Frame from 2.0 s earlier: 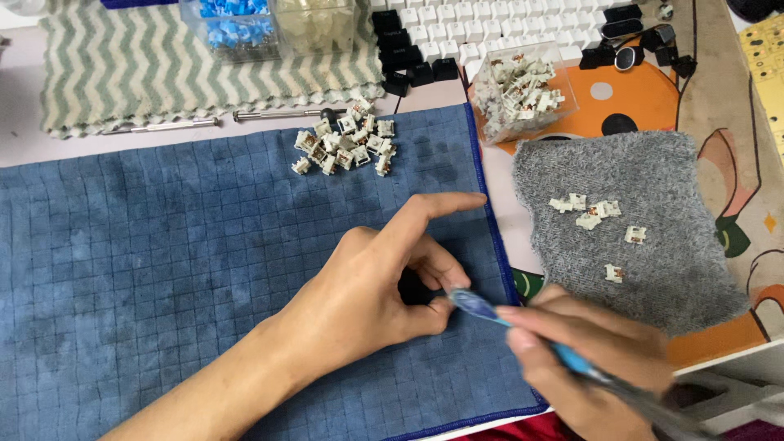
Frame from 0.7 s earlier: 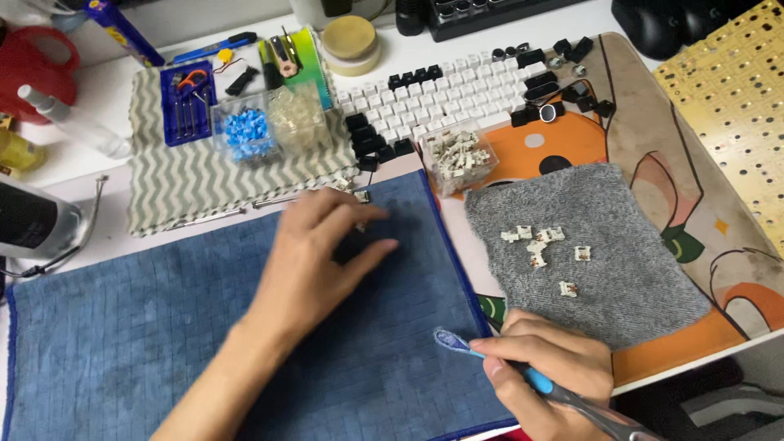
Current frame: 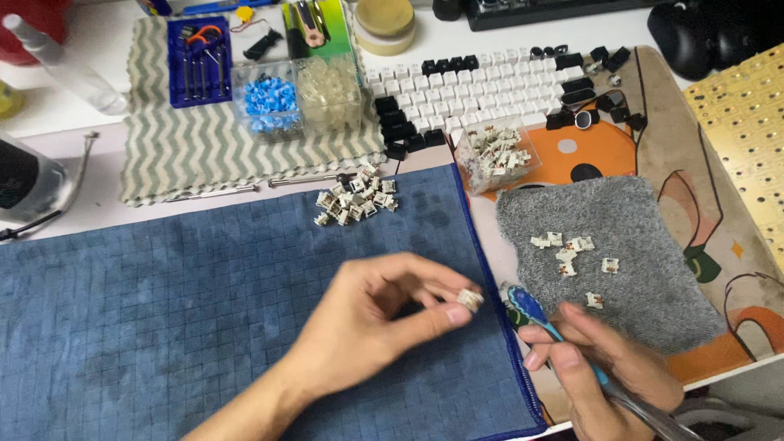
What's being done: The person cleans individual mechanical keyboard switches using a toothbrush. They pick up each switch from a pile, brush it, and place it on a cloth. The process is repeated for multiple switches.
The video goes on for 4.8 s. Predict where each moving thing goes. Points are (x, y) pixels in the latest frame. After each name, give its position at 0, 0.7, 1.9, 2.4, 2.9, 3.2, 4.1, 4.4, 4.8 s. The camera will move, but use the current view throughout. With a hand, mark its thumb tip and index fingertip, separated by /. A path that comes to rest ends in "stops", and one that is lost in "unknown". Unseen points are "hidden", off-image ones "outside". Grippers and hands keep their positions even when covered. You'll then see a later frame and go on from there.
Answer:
blue toothbrush: (595, 372) (555, 391) (577, 381) (580, 387) (577, 381) (580, 383) (568, 376) (582, 383) (579, 383)
white keyboard switch: (469, 299) (471, 311) (475, 314) (472, 321) (470, 328) (472, 325) (460, 320) (466, 324) (466, 326)
left hand: (465, 319)/(467, 291) (471, 324)/(482, 312) (471, 321)/(488, 289) (468, 333)/(468, 253) (465, 341)/(447, 227) (465, 337)/(448, 225) (462, 334)/(450, 237) (463, 336)/(455, 239) (464, 337)/(451, 228)
right hand: (560, 344)/(555, 310) (518, 363)/(511, 335) (542, 356)/(526, 333) (532, 362)/(515, 339) (537, 362)/(518, 335) (539, 368)/(517, 333) (530, 356)/(513, 336) (527, 360)/(509, 341) (534, 359)/(512, 338)

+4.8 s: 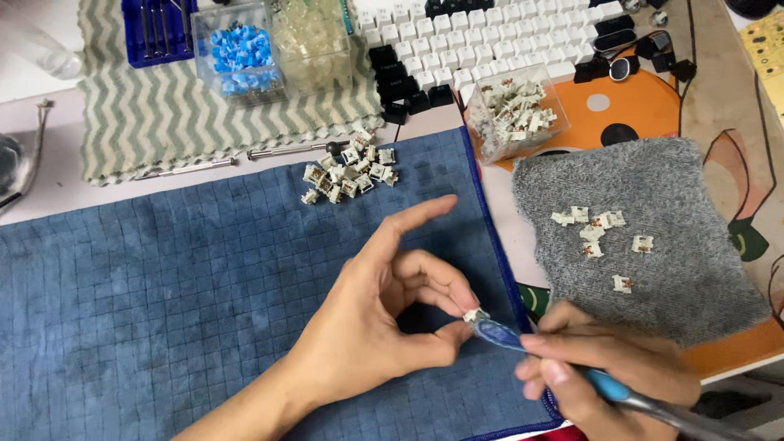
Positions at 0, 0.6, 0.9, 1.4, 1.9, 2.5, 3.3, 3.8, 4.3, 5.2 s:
blue toothbrush: (606, 385) (636, 387) (640, 431) (718, 412) (711, 366) (621, 387) (584, 375) (585, 367) (597, 376) (619, 371)
white keyboard switch: (474, 316) (471, 317) (500, 274) (561, 261) stops
white keyboard switch: hidden hidden hidden hidden (413, 202) (491, 282) (494, 306) (485, 296) (487, 304) (494, 292)
left hand: (472, 333)/(457, 205) (475, 336)/(451, 189) (509, 292)/(513, 214) (482, 237)/(488, 217) (413, 210)/(413, 193) (477, 302)/(505, 256) (489, 336)/(500, 296) (487, 322)/(488, 294) (489, 327)/(492, 303) (484, 312)/(512, 279)
right hand: (552, 355)/(527, 331) (576, 348)/(553, 325) (569, 385)/(544, 373) (644, 370)/(618, 341) (635, 324)/(613, 296) (587, 354)/(570, 320) (557, 355)/(550, 308) (563, 342)/(534, 301) (573, 354)/(541, 314) (613, 364)/(586, 313)

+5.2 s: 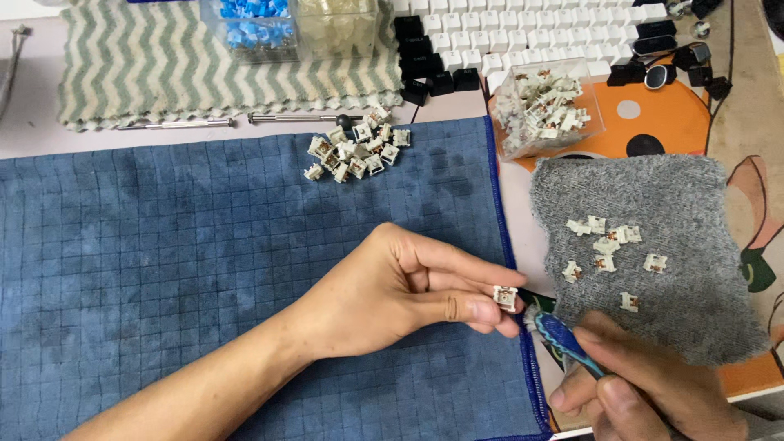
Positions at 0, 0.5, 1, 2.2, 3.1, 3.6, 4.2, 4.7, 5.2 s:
blue toothbrush: (615, 390) (622, 383) (601, 385) (613, 378) (623, 401) (611, 403) (681, 419) (588, 419) (614, 354)
white keyboard switch: (505, 296) (507, 295) (505, 298) (501, 298) (476, 322) (469, 328) (505, 321) (607, 228) (604, 250)
left hand: (493, 318)/(525, 285) (492, 314)/(526, 286) (493, 321)/(514, 294) (499, 322)/(515, 296) (479, 344)/(484, 334) (458, 353)/(482, 337) (524, 337)/(534, 321) (614, 277)/(642, 225) (392, 184)/(380, 131)
right hand: (611, 382)/(588, 326) (613, 378)/(599, 313) (576, 359)/(568, 304) (606, 364)/(581, 309) (571, 369)/(538, 325) (557, 369)/(505, 346) (626, 381)/(572, 354) (599, 430)/(554, 399) (611, 336)/(593, 286)

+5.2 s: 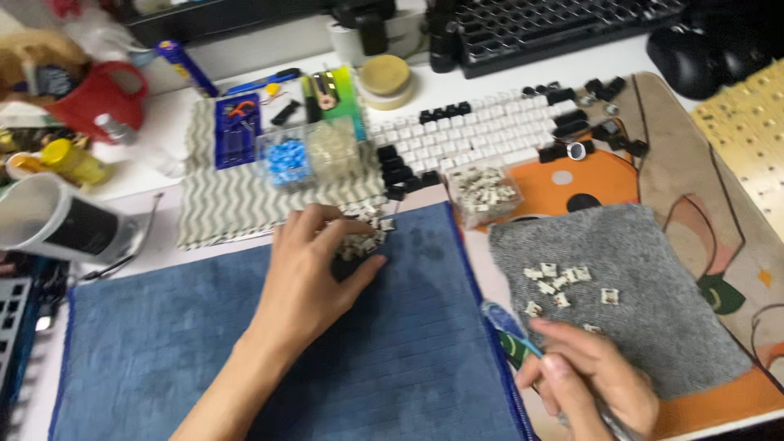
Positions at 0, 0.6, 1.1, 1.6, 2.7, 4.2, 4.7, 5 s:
blue toothbrush: (561, 374) (590, 382) (589, 406) outside outside (559, 440) outside (723, 435)
white keyboard switch: hidden hidden (456, 353) (460, 368) (470, 384) (444, 416) (492, 388) (520, 372)
left hand: (381, 260)/(368, 227) (391, 256)/(375, 245) (434, 377)/(430, 312) (440, 403)/(437, 314) (446, 410)/(416, 300) outside/(443, 327) (460, 440)/(482, 343) (518, 390)/(552, 329)
right hand: (554, 358)/(539, 321) (564, 347)/(555, 318) (559, 386)/(553, 353) (514, 427)/(498, 404) (523, 429)/(510, 397) (506, 431)/(484, 420) (522, 437)/(496, 418) (645, 401)/(620, 376)

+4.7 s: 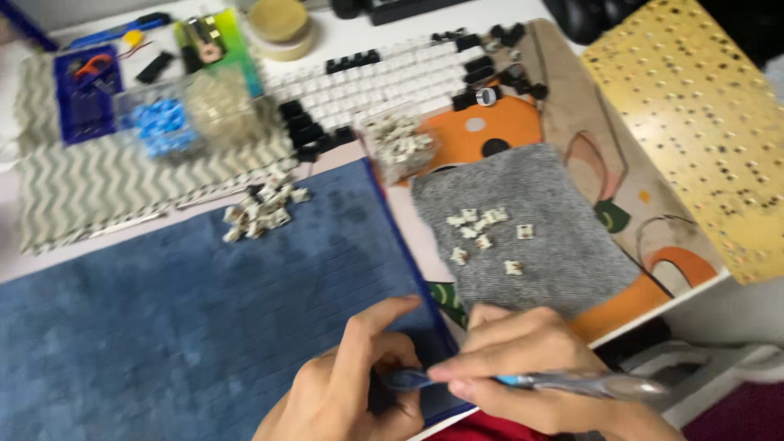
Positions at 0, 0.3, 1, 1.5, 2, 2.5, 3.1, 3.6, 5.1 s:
blue toothbrush: (519, 381) (626, 334) (621, 292) (632, 294) (569, 351) (545, 376) (559, 355) (524, 401) (514, 402)
white keyboard switch: (426, 341) (452, 319) (503, 234) stops
white keyboard switch: hidden hidden hidden hidden (384, 312) (380, 394) (365, 356) (388, 337) (399, 343)
left hand: (400, 400)/(411, 298) (450, 337)/(475, 269) (303, 227)/(294, 191) (309, 201)/(305, 196) (397, 331)/(394, 301) (388, 409)/(382, 325) (371, 370)/(383, 340) (387, 354)/(397, 325) (403, 358)/(413, 333)
right hand: (457, 382)/(430, 369) (562, 320)/(539, 302) (595, 264)/(584, 246) (602, 265)/(594, 247) (535, 330)/(515, 292) (486, 379)/(465, 359) (512, 339)/(497, 321) (483, 376)/(466, 348) (465, 367)/(451, 348)

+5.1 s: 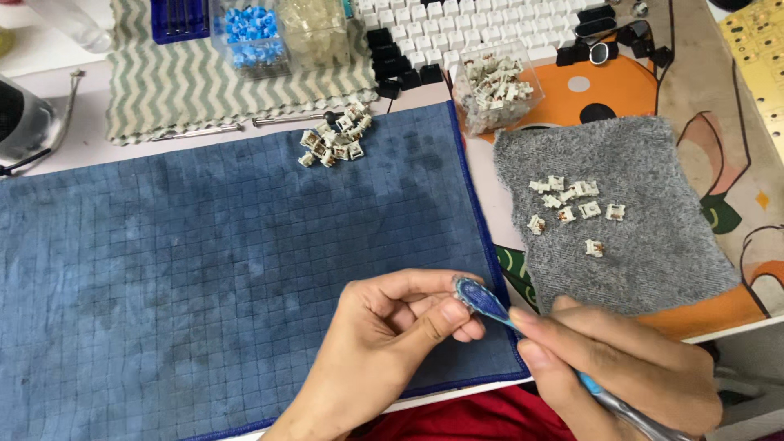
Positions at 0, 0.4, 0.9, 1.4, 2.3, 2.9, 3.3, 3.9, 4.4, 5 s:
blue toothbrush: (586, 381) (590, 385) (643, 380) (594, 380) (621, 304) (661, 277) (614, 325) (584, 351) (547, 374) (556, 366)
white keyboard switch: (462, 298) (469, 307) (488, 318) (480, 308) (551, 253) (570, 229) stops
white keyboard switch: hidden hidden hidden hidden hidden (316, 157) (417, 266) (448, 293) (455, 290) (451, 282)
left hand: (466, 313)/(478, 291) (471, 322)/(484, 302) (482, 334)/(496, 304) (474, 322)/(481, 298) (455, 295)/(440, 275) (321, 172)/(310, 149) (408, 283)/(413, 254) (441, 308)/(456, 276) (451, 303)/(466, 274) (447, 295)/(464, 267)
right hand: (531, 335)/(522, 313) (539, 344)/(530, 319) (585, 347)/(571, 313) (539, 341)/(526, 315) (545, 280)/(552, 248) (595, 242)/(605, 206) (586, 320)/(585, 239) (552, 340)/(529, 288) (521, 339)/(497, 300) (518, 325)/(491, 293)

